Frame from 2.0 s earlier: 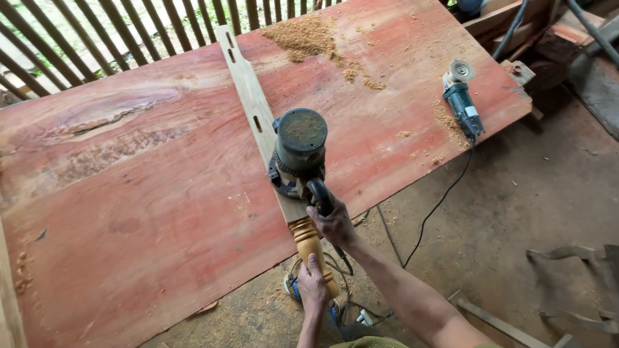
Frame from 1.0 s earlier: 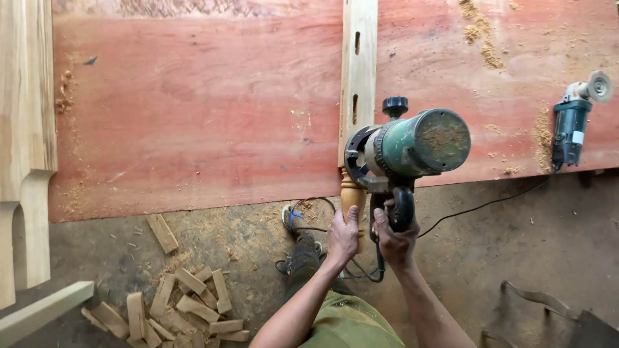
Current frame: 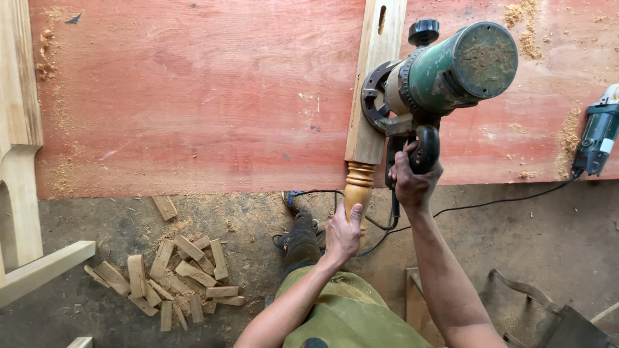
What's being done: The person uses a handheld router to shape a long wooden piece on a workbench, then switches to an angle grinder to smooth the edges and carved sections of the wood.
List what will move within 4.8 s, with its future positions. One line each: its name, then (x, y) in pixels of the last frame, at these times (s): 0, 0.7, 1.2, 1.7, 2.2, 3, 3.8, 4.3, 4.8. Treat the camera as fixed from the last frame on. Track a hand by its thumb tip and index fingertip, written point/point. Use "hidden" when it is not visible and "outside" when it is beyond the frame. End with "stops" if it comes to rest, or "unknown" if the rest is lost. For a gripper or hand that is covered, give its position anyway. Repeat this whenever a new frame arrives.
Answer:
green handheld router: (435, 85) (440, 45) (441, 9) outside outside outside outside outside outside
slotted wooden post with turned end: (375, 53) (383, 23) (374, 51) (374, 54) (380, 44) (382, 7) outside outside (382, 2)
left hand: (364, 204)/(360, 211) (359, 204)/(357, 212) (358, 204)/(354, 211) (357, 201)/(336, 192) (387, 96)/(354, 80) (402, 74)/(357, 47) (395, 81)/(360, 42) stops
right hand: (399, 151)/(403, 150) (406, 115)/(410, 117) (409, 82)/(413, 83) (412, 56)/(416, 57) (415, 39)/(418, 32) outside outside outside outside

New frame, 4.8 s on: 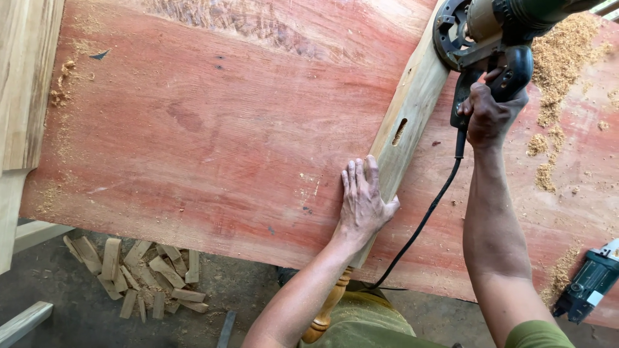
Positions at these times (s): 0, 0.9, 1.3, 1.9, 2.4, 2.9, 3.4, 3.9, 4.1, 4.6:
green handheld router: (503, 24) (499, 5) outside outside outside outside outside outside outside outside
slotted wooden post with turned end: (403, 124) (403, 124) (403, 124) (404, 121) (404, 123) (404, 126) (385, 151) (395, 156) (399, 158) (410, 160)
left hand: (395, 199)/(370, 157) (395, 198)/(370, 157) (396, 198)/(370, 156) (396, 196)/(371, 154) (396, 196)/(371, 153) (397, 196)/(374, 156) (391, 193)/(369, 162) (406, 207)/(373, 173) (407, 209)/(375, 176) (416, 210)/(386, 180)
right hand: (476, 85)/(485, 82) (476, 58)/(484, 54) (481, 38)/(490, 34) (492, 14)/(500, 8) outside outside (603, 216)/(618, 212) outside outside (593, 199)/outside

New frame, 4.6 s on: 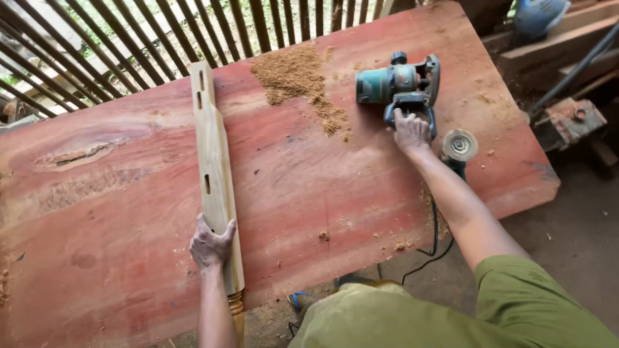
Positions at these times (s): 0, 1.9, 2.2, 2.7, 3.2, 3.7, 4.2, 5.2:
green handheld router: (399, 85) (388, 131) (388, 131) (388, 131) (388, 131) (388, 131) (388, 131) hidden
slotted wooden post with turned end: (218, 193) (200, 198) (202, 253) (236, 244) (244, 241) (244, 241) (254, 238) (250, 240)
teal angle grinder: (458, 157) hidden (446, 331) (423, 345) (423, 317) (364, 294) (299, 332) (218, 343)
left hand: (234, 222)/(204, 216) (209, 233)/(184, 221) (197, 279)/(185, 255) (220, 273)/(216, 242) outside/(329, 341) outside (142, 311)/(104, 282) (130, 318)/(119, 300)

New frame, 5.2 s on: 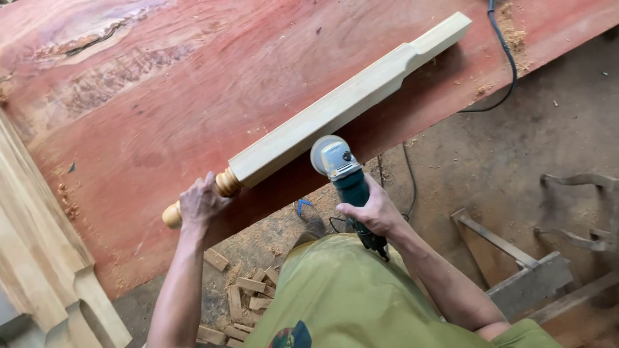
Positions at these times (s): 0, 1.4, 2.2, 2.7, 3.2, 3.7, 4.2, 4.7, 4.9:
slotted wooden post with turned end: (317, 118) (336, 136) (332, 138) (329, 135) (326, 131) (323, 131) (325, 126) (321, 128) (320, 131)
teal angle grinder: (350, 189) (386, 180) (435, 141) (449, 127) (398, 154) (438, 130) (377, 157) (427, 123) (438, 128)
left hand: (233, 198)/(215, 184) (240, 213)/(231, 202) (241, 213)/(230, 200) (242, 216)/(229, 201) (240, 215)/(228, 200) (236, 216)/(224, 199) (240, 214)/(226, 197) (239, 215)/(225, 198) (234, 219)/(222, 202)
right hand: (335, 207)/(348, 182) (378, 198)/(384, 176) (427, 152)/(429, 141) (437, 139)/(446, 127) (395, 169)/(397, 153) (427, 139)/(437, 127) (377, 176)/(378, 158) (419, 138)/(425, 126) (428, 142)/(433, 132)

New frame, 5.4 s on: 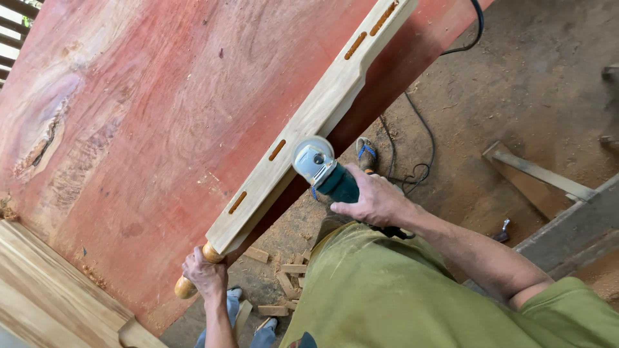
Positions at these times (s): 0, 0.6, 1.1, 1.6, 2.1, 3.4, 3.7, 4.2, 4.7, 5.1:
slotted wooden post with turned end: (290, 147) (284, 148) (287, 148) (292, 157) (273, 175) (278, 179) (276, 178) (278, 175) (275, 170) (275, 169)
teal angle grinder: (335, 182) (407, 112) (353, 176) (452, 136) (440, 144) (463, 121) (409, 138) (420, 129) (400, 138) (414, 124)
left hand: (217, 259)/(204, 250) (219, 257)/(204, 251) (220, 259)/(204, 253) (337, 164)/(294, 129) (299, 192)/(276, 147) (297, 192)/(277, 156) (299, 192)/(276, 150) (300, 192)/(277, 150) (292, 193)/(272, 148) (290, 192)/(273, 147)
right hand: (333, 207)/(341, 179) (391, 133)/(403, 112) (352, 203)/(357, 179) (425, 150)/(441, 126) (424, 162)/(438, 139) (439, 135)/(457, 115) (400, 162)/(412, 138) (409, 150)/(423, 125) (390, 158)/(401, 136) (403, 142)/(416, 120)

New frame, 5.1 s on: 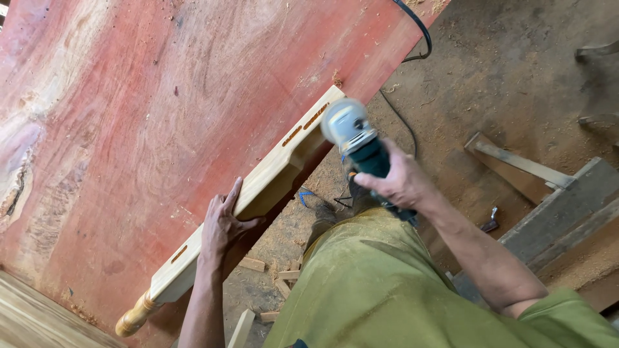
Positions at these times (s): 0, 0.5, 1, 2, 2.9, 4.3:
teal angle grinder: (366, 155) (349, 164) (351, 155) (350, 187) (392, 164) (357, 170)
left hand: (261, 222)/(239, 179) (258, 220)/(237, 176) (257, 219)/(238, 176) (266, 220)/(243, 192) (270, 218)/(246, 192) (270, 221)/(243, 183)
right hand: (354, 176)/(370, 148) (339, 187)/(355, 158) (342, 179)/(355, 152) (345, 211)/(355, 180) (381, 187)/(398, 161) (354, 196)/(364, 167)

